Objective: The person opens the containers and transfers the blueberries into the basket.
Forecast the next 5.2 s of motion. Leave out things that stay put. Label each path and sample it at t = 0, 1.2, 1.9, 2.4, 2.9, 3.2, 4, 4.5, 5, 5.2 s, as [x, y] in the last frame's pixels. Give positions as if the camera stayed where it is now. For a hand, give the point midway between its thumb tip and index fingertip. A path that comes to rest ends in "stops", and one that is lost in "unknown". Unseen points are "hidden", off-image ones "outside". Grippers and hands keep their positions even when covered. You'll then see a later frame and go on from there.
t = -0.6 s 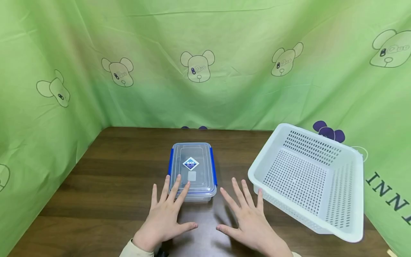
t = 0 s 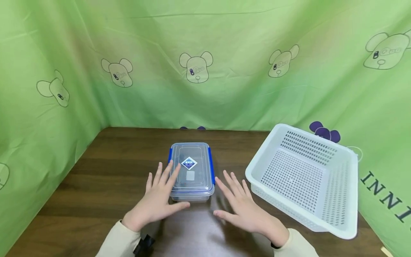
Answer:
left hand: [195, 183] [181, 165] stops
right hand: [226, 193] [221, 165] [220, 168] [219, 168] [219, 168] [219, 170] [220, 166] [226, 166] [222, 160] [219, 162]

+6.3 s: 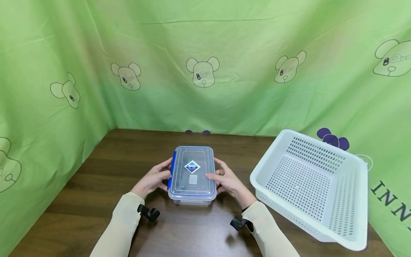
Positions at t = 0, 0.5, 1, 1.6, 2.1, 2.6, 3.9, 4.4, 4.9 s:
clear plastic lid with blue diamond label: [193, 171] [193, 171] [193, 171] [193, 171] [193, 171] [193, 172] [180, 162] [154, 171] [131, 190]
left hand: [183, 167] [184, 166] [183, 166] [183, 175] [181, 170] [185, 179] [170, 174] [138, 181] [112, 202]
right hand: [220, 166] [221, 167] [221, 167] [222, 167] [222, 168] [223, 175] [212, 168] [189, 177] [167, 197]

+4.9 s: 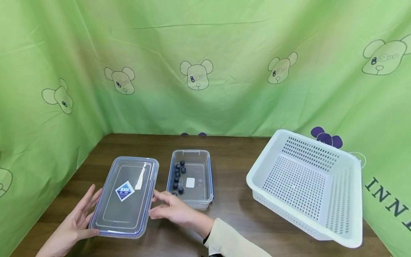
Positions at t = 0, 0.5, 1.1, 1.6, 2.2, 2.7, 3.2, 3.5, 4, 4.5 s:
clear plastic lid with blue diamond label: [127, 195] [122, 216] stops
blueberry: [175, 194] [175, 194] [175, 194] [175, 194] [175, 194] [175, 194] [178, 187] [179, 183] [182, 177] [206, 154]
left hand: [107, 208] [105, 225] [113, 205] [159, 188] [177, 190] stops
right hand: [163, 201] [155, 220] [157, 219] [184, 181] [191, 181] [185, 191] [186, 197] [186, 196] [192, 176] [215, 153]

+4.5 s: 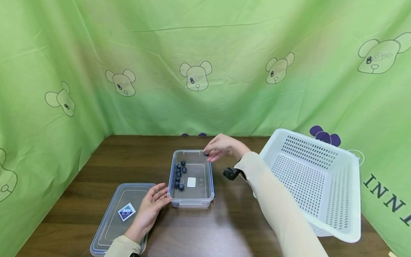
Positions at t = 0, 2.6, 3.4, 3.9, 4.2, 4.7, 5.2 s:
blueberry: [207, 153] [280, 169] stops

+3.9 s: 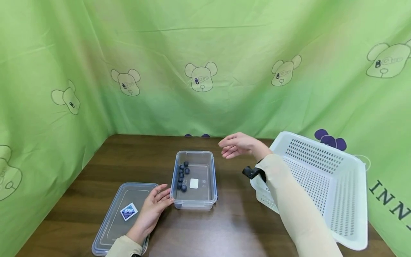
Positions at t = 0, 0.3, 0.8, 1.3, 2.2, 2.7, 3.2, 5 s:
blueberry: [184, 188] [184, 188] [184, 188] hidden hidden [186, 185] [201, 166] hidden
right hand: [231, 146] [217, 160] [200, 183] [192, 195] [188, 200] [194, 184] [210, 164] unknown

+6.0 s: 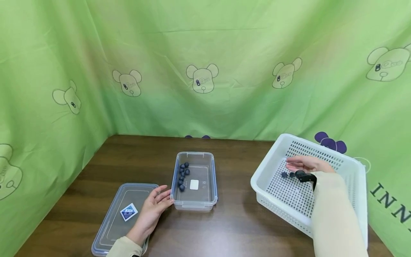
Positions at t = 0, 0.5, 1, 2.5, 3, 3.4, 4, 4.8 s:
blueberry: [182, 188] [182, 188] [182, 188] [182, 188] [183, 188] [185, 186] [190, 174] [212, 159]
right hand: [297, 162] [271, 141] [232, 149] [193, 187] [195, 189] [196, 186] [200, 174] [221, 158]

